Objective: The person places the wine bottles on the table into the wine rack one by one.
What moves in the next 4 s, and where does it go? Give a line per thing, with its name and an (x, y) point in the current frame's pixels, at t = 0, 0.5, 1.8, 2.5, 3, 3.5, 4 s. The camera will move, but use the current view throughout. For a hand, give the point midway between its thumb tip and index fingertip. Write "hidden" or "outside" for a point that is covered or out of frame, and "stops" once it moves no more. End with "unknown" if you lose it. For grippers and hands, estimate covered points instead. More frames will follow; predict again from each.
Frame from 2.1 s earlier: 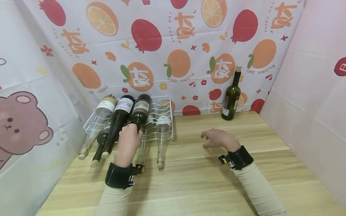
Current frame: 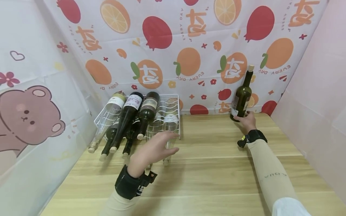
olive green wine bottle with cork: (242, 99) (242, 99) (223, 118) (208, 141) (205, 146) (203, 144) (200, 136)
left hand: (170, 143) (171, 149) (175, 142) (178, 138) (175, 149) (172, 147) (163, 141)
right hand: (233, 114) (230, 110) (222, 132) (215, 147) (213, 149) (210, 145) (213, 138)

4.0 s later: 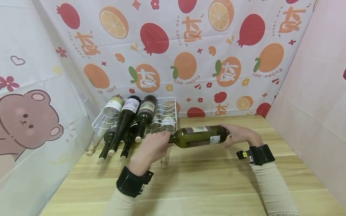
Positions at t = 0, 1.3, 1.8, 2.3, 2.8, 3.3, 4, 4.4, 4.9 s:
olive green wine bottle with cork: (196, 137) (175, 114) (168, 112) stops
left hand: (161, 143) (148, 128) (145, 132) (144, 130) (150, 128) (155, 127) (156, 124) (156, 123) (158, 129)
right hand: (210, 139) (209, 145) (209, 145) (210, 145) stops

